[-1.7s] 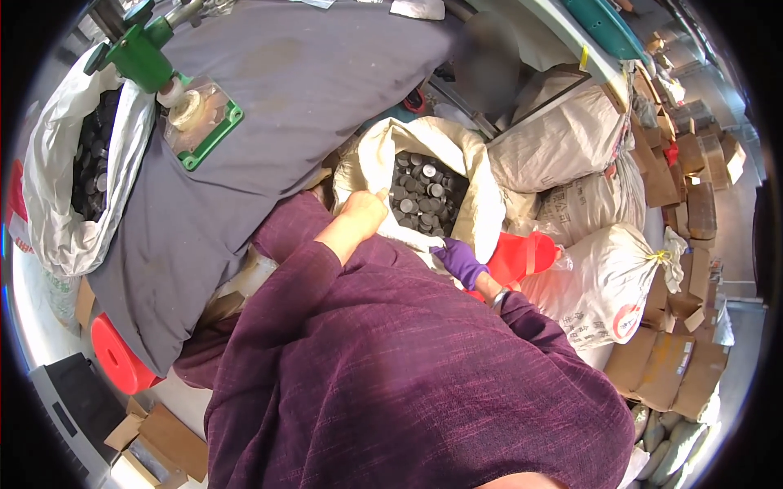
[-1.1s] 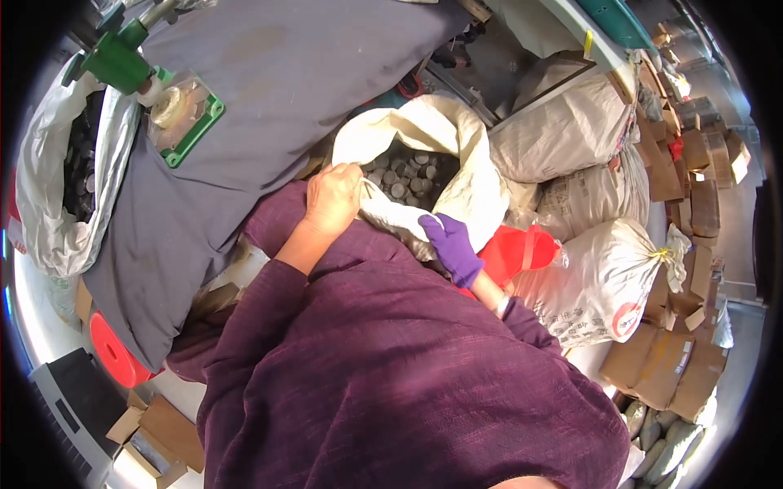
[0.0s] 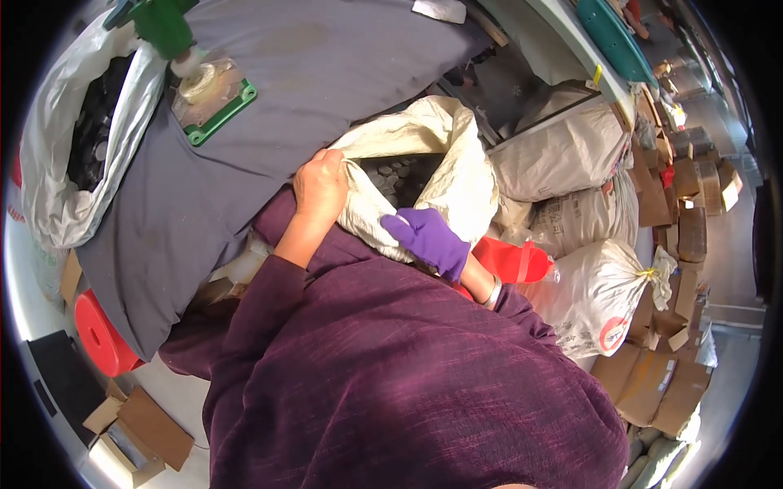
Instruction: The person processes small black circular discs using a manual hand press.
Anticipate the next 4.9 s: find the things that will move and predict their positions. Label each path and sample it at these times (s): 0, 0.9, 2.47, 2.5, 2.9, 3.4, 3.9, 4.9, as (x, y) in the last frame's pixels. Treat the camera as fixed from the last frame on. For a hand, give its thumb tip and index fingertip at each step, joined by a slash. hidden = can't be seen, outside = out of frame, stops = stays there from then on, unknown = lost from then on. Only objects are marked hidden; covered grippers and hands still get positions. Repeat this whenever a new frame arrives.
cream woven sack of discs: (414, 177) (426, 188) (376, 190) stops
left hand: (344, 162)/(341, 159) (346, 187)/(354, 174) (120, 168)/(116, 161) (121, 168)/(116, 161) (95, 162)/(94, 157) (110, 143)/(100, 155) (180, 103)/(166, 92) (215, 83)/(179, 63)
right hand: (388, 223)/(387, 227) (407, 200)/(401, 189) (277, 83)/(270, 81) (277, 83)/(270, 81) (275, 89)/(267, 87) (274, 99)/(264, 96) (270, 103)/(263, 99) unknown

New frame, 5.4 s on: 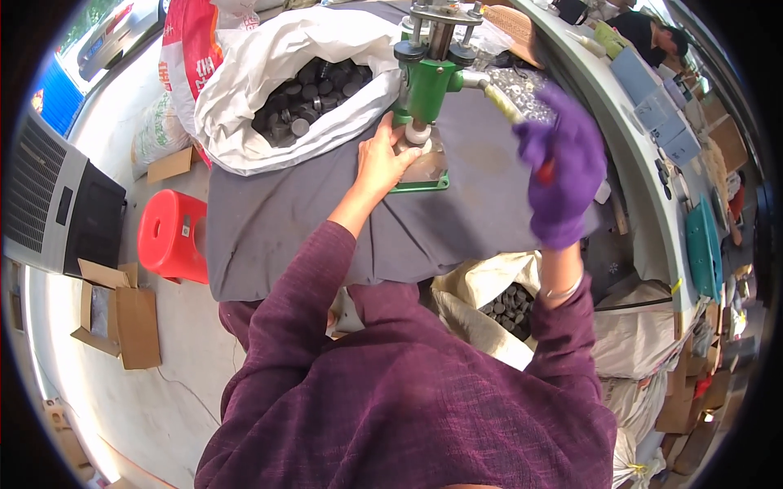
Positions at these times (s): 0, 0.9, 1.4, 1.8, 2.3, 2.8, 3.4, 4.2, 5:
press lever with red knob: (515, 119) (511, 50) (511, 46) (505, 48) (521, 73) (499, 131) (517, 57) (513, 53) (503, 128)
small black disc: (410, 144) (415, 141) (415, 141) (427, 138) (443, 147) (461, 157) stops
small black disc: hidden (304, 123) (390, 145) (407, 142) (414, 143) (418, 144) (418, 144) (427, 137) (440, 129)
left hand: (420, 153)/(390, 113) (297, 128)/(300, 121) (392, 139)/(391, 133) (406, 148)/(401, 126) (421, 149)/(396, 109) (380, 138)/(370, 113) (286, 136)/(284, 134) (403, 139)/(402, 134) (414, 142)/(390, 102)
right hand: (550, 123)/(535, 104) outside outside outside (583, 23)/(545, 11) (519, 169)/(505, 156) outside outside (517, 178)/(504, 167)

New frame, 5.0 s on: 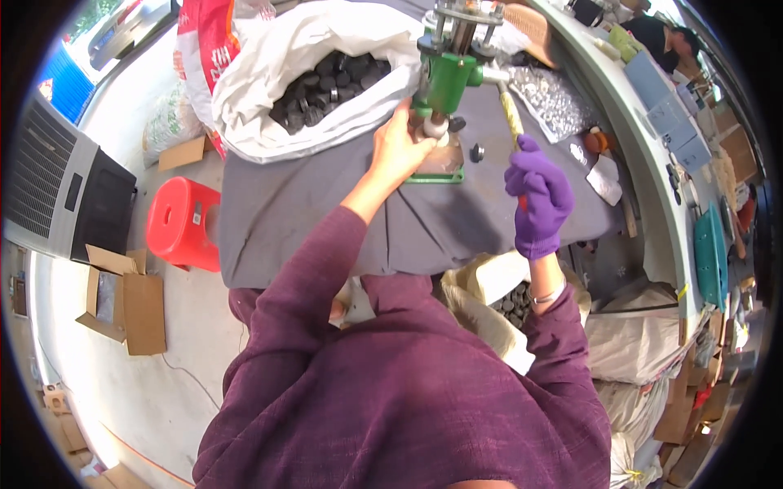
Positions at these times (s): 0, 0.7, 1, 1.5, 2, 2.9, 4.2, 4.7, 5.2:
press lever with red knob: (515, 128) (532, 64) (529, 63) (535, 65) (541, 64) (508, 51) (532, 76) stops
small black disc: (425, 132) (427, 139) (427, 139) (427, 139) (443, 139) hidden (474, 146) stops
small black disc: hidden (304, 98) (348, 153) (372, 158) (437, 136) hidden (439, 137) stops
small black disc: hidden hidden hidden hidden hidden hidden (327, 98) (361, 135) (361, 167)
left hand: (426, 140)/(403, 100) (302, 108)/(297, 98) (350, 153)/(348, 144) (370, 168)/(365, 140) (430, 148)/(415, 107) (418, 143)/(400, 113) (326, 104)/(319, 101) (353, 132)/(344, 139) (365, 179)/(362, 150)
right hand: (529, 178)/(516, 167) outside/(539, 0) outside outside outside (536, 16)/outside (562, 28)/(533, 23) (562, 20)/(529, 12) (564, 15)/(532, 14)

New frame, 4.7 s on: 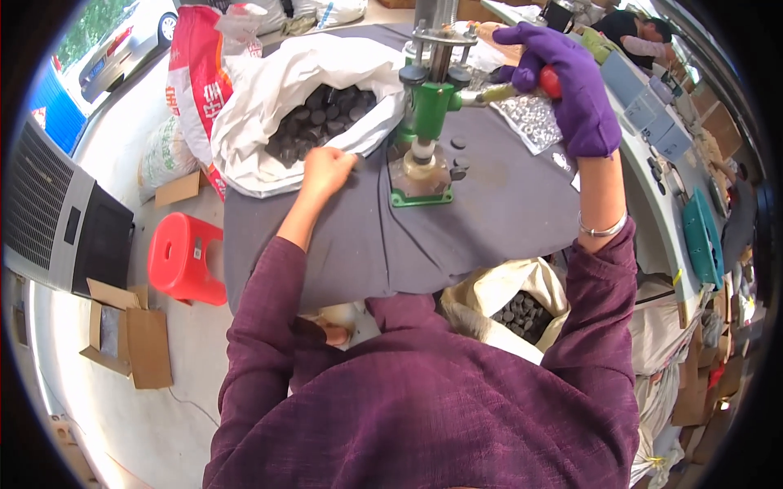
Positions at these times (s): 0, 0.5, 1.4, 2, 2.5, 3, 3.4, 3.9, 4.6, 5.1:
press lever with red knob: (509, 90) (512, 93) (495, 143) (505, 103) (512, 93) (511, 96) (496, 144) (502, 117) (507, 89) (510, 89)
small black disc: (357, 161) (360, 191) (414, 160) (423, 158) (423, 158) hidden hidden hidden hidden hidden
small black disc: hidden hidden hidden hidden (356, 148) (416, 160) (416, 158) (420, 158) (420, 158) hidden
small black disc: hidden hidden hidden hidden hidden hidden hidden hidden (346, 147) (416, 157)
left hand: (349, 159)/(341, 165) (363, 202)/(359, 176) (422, 168)/(390, 129) (291, 153)/(288, 152) (359, 159)/(344, 131) (419, 170)/(398, 132) (422, 166)/(391, 129) (286, 157)/(286, 156) (349, 155)/(340, 130) (425, 166)/(403, 133)
right hand: (533, 38)/(503, 34) (534, 33)/(505, 36) (512, 158)/(493, 145) (528, 64)/(503, 63) (532, 42)/(498, 33) (532, 48)/(503, 44) (509, 160)/(494, 145) (524, 99)/(500, 93) (531, 31)/(502, 34) (539, 29)/(505, 33)

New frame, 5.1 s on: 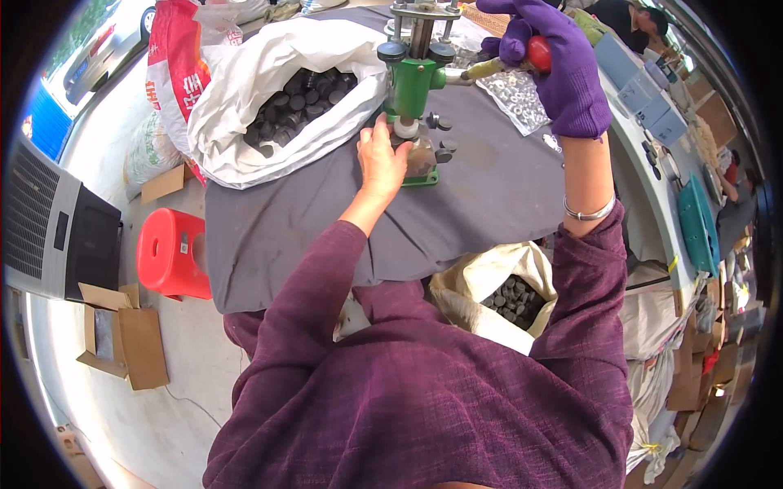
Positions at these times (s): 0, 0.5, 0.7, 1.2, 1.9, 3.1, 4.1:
press lever with red knob: (497, 65) (494, 66) (495, 68) (476, 123) (491, 59) (496, 60) (478, 112)
left hand: (409, 149)/(385, 115) (401, 152)/(372, 116) (407, 149)/(379, 114) (398, 148)/(377, 110) (268, 148)/(268, 145) (398, 152)/(381, 118) (299, 120)/(298, 113)
right hand: (528, 3)/(491, 7) (532, 2)/(491, 7) (535, 8)/(495, 14) (483, 161)/(471, 150) outside/(482, 2) outside (490, 137)/(475, 129)

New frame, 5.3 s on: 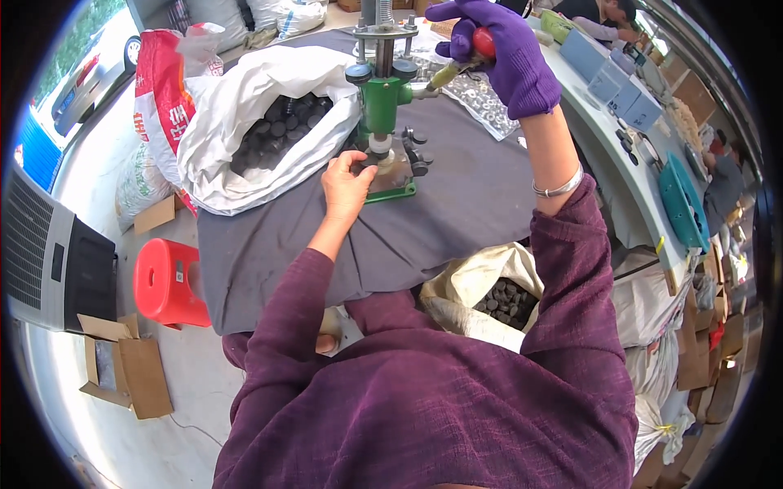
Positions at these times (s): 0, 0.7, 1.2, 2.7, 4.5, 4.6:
press lever with red knob: (454, 68) (451, 132) (452, 108) (455, 71) (455, 124) (451, 136)
small black disc: (361, 166) (372, 157) (382, 154) (382, 154) hidden hidden
left hand: (374, 169)/(362, 157) (382, 160)/(361, 138) (338, 165)/(327, 143) (309, 141)/(308, 136) (392, 162)/(380, 143) (394, 162)/(382, 143)
right hand: outside/(437, 16) (455, 174)/(445, 163) (473, 110)/(452, 106) (475, 7)/(444, 24) (462, 151)/(449, 147) (455, 172)/(445, 168)

